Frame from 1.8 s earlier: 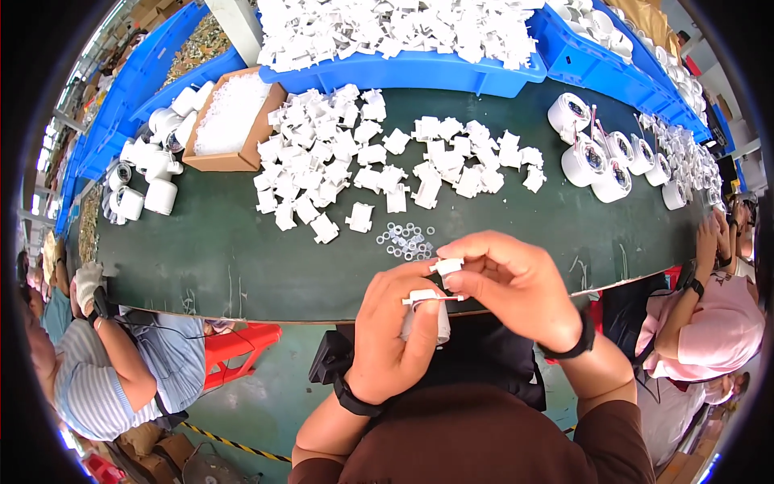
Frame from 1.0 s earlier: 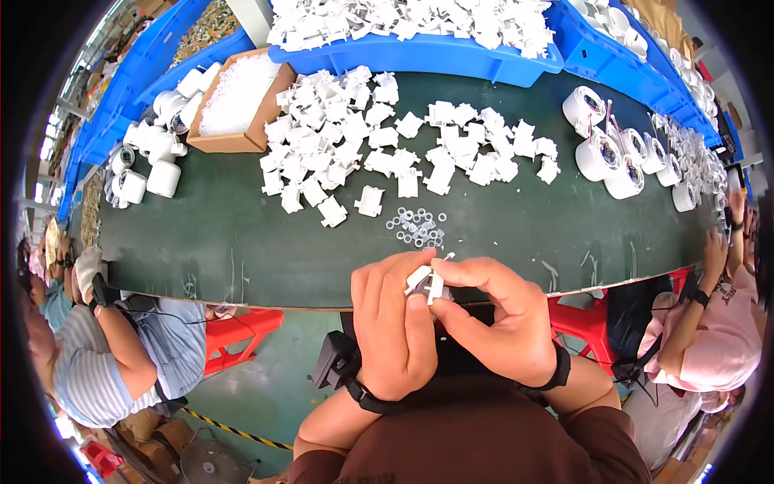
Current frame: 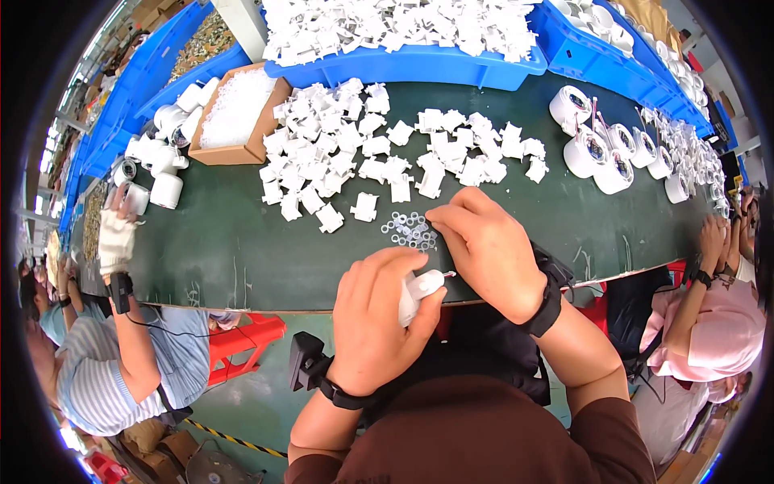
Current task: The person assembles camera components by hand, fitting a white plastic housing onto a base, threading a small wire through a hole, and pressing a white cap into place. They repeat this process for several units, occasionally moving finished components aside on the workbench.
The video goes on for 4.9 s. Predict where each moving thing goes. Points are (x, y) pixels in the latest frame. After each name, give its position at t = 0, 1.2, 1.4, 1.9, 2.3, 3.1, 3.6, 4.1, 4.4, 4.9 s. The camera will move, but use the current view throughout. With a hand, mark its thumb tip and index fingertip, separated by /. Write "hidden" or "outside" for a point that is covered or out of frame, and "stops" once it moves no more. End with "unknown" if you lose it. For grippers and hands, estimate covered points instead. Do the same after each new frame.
white camera housing with wire: (414, 300) (406, 304) (398, 311) (157, 212) stops
white camera housing with wire: (585, 154) (585, 154) (585, 154) (587, 154) (485, 271) (433, 291) (428, 299) (427, 298) (456, 326) (428, 318)
small white plastic cap: (429, 282) (429, 288) (421, 296) hidden hidden hidden hidden hidden hidden hidden
small white plastic cap: hidden hidden hidden hidden hidden hidden hidden (516, 175) (462, 272) (447, 279)
left hand: (434, 290)/(426, 262) (429, 294)/(422, 284) (415, 303)/(413, 292) (295, 274)/(259, 234) (445, 313)/(432, 253) (420, 283)/(427, 267) (424, 284)/(425, 272) (423, 283)/(424, 273) (462, 316)/(468, 299) (437, 304)/(439, 288)
right hand: (447, 225)/(437, 215) (445, 284)/(435, 273) (434, 293)/(422, 283) (574, 171)/(602, 139) (489, 299)/(501, 243) (451, 283)/(448, 274) (491, 226)/(487, 207) (506, 185)/(506, 173) (471, 268)/(474, 265) (466, 289)/(432, 265)

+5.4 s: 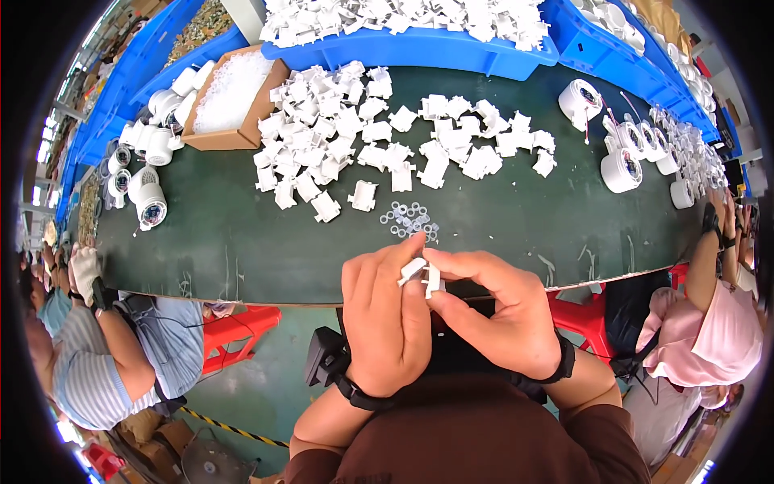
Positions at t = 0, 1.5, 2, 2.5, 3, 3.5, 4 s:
white camera housing with wire: (417, 286) (411, 300) (410, 300) (396, 300) (245, 253) (150, 181) (150, 181)
white camera housing with wire: (620, 171) (620, 171) (620, 171) (620, 171) (620, 171) (551, 238) (428, 301)
left hand: (412, 283)/(418, 242) (426, 289)/(425, 264) (424, 288)/(419, 270) (420, 288)/(414, 277) (271, 264)/(238, 238) (402, 304)/(410, 288) (436, 291)/(430, 256)
right hand: (440, 303)/(428, 257) (455, 285)/(439, 272) (434, 281)/(427, 266) (437, 277)/(422, 266) (558, 194)/(578, 167) (545, 261)/(569, 209) (460, 321)/(449, 260)

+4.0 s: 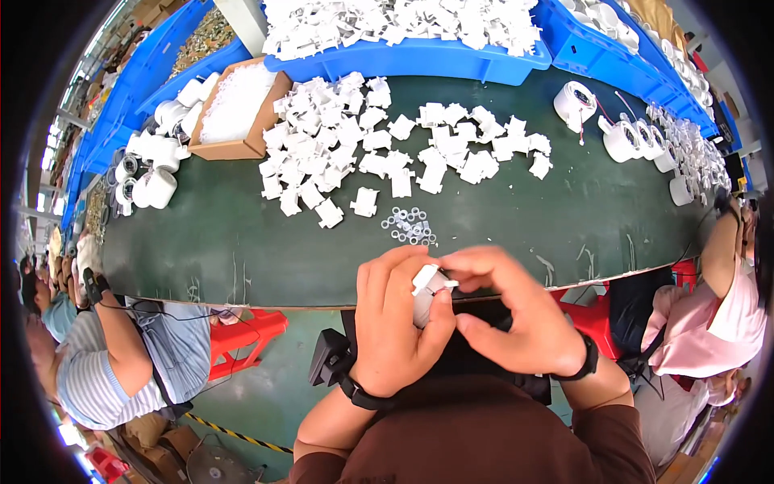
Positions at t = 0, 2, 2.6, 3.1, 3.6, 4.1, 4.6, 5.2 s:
white camera housing with wire: (428, 300) (414, 303) (427, 293) (398, 299) (408, 297) (412, 299) (398, 295) (167, 204)
small white plastic cap: hidden (468, 282) (426, 280) (399, 284) (425, 278) (427, 283) (428, 280) hidden
left hand: (436, 292)/(429, 257) (416, 281)/(417, 267) (429, 300)/(427, 257) (407, 294)/(397, 265) (423, 291)/(415, 265) (425, 290)/(422, 266) (422, 294)/(414, 279) (270, 255)/(205, 224)
right hand: (460, 321)/(448, 259) (465, 298)/(456, 252) (434, 304)/(429, 262) (463, 268)/(448, 252) (448, 241)/(448, 234) (445, 282)/(432, 267) (440, 272)/(431, 267) (559, 124)/(574, 97)

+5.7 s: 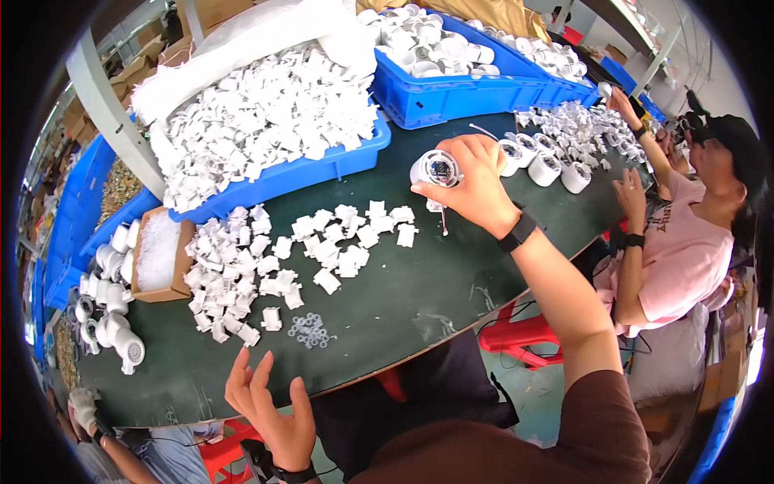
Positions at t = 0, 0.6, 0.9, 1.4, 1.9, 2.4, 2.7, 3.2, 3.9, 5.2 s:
white camera housing with wire: (437, 172) (340, 388) (313, 385) (305, 390) (320, 391) (322, 394) (317, 394) (306, 391) (296, 379) (261, 401)
small white plastic cap: hidden hidden hidden hidden hidden hidden (331, 320) (339, 368) (328, 364) (268, 371)
left hand: (289, 386)/(266, 358) (377, 402)/(339, 347) (335, 395)/(300, 356) (324, 382)/(309, 361) (332, 380)/(326, 366) (321, 380)/(318, 373) (308, 375)/(321, 371) (301, 379)/(303, 368) (317, 378)/(311, 346) (265, 378)/(283, 360)
right hand: (420, 191)/(438, 152) (381, 392)/(338, 385) (351, 370)/(342, 351) (345, 366)/(331, 364) (340, 368)/(336, 373) (336, 289)/(321, 277) (335, 329)/(324, 312) (348, 378)/(325, 345) (339, 377)/(318, 348) (333, 334)/(329, 327)

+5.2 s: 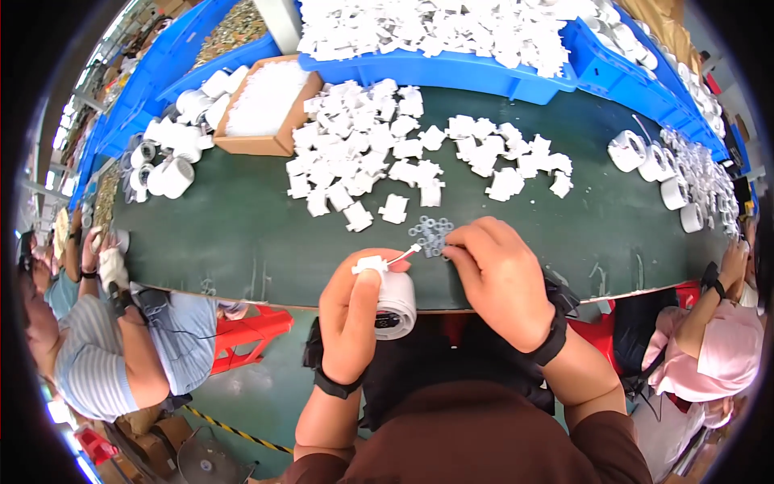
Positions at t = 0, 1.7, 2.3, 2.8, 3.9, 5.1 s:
white camera housing with wire: (391, 305) (385, 296) (356, 294) (185, 199) stops
white camera housing with wire: (626, 150) (626, 150) (626, 150) (626, 150) (467, 285) (458, 304)
small white plastic cap: (371, 265) (412, 276) (372, 275) hidden hidden hidden
left hand: (368, 272)/(392, 258) (419, 294)/(398, 282) (365, 289)/(346, 281) (311, 243)/(267, 205) (488, 321)/(461, 256) (456, 296)/(465, 284)
right hand: (456, 251)/(458, 242) (440, 289)/(428, 269) (426, 315)/(423, 292) (621, 134)/(637, 120) (478, 333)/(515, 251) (482, 303)/(484, 299)

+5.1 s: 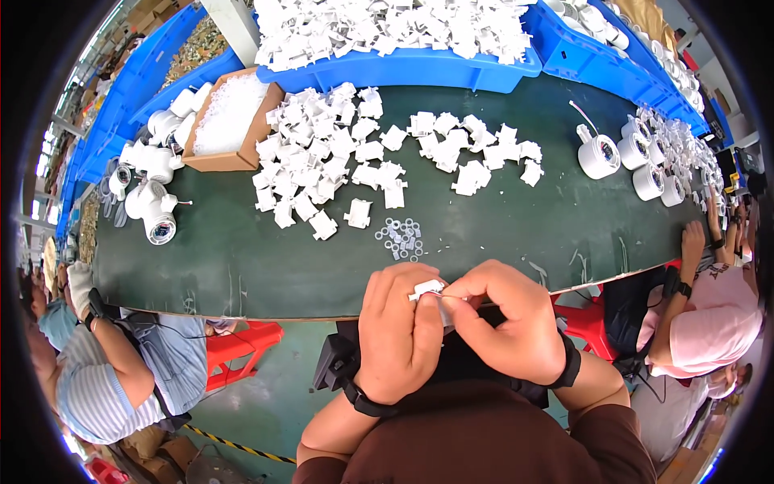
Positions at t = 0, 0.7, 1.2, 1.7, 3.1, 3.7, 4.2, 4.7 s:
white camera housing with wire: (433, 304) (434, 312) (429, 307) (428, 309) (433, 334) (408, 300) (426, 303) (421, 306)
small white plastic cap: hidden (466, 180) (465, 173) (468, 173) (445, 283) (424, 296) (419, 296) (416, 301)
left hand: (426, 297)/(434, 285) (438, 297)/(437, 291) (426, 290)/(432, 286) (424, 291)/(431, 287) (440, 321)/(443, 308) (404, 295)/(406, 263) (415, 311)/(415, 269) (412, 310)/(412, 276)
right hand: (454, 303)/(455, 298) (478, 189)/(472, 169) (477, 194)/(467, 177) (492, 177)/(465, 165) (459, 295)/(439, 253) (432, 316)/(416, 273) (417, 318)/(420, 279) (417, 319)/(422, 283)

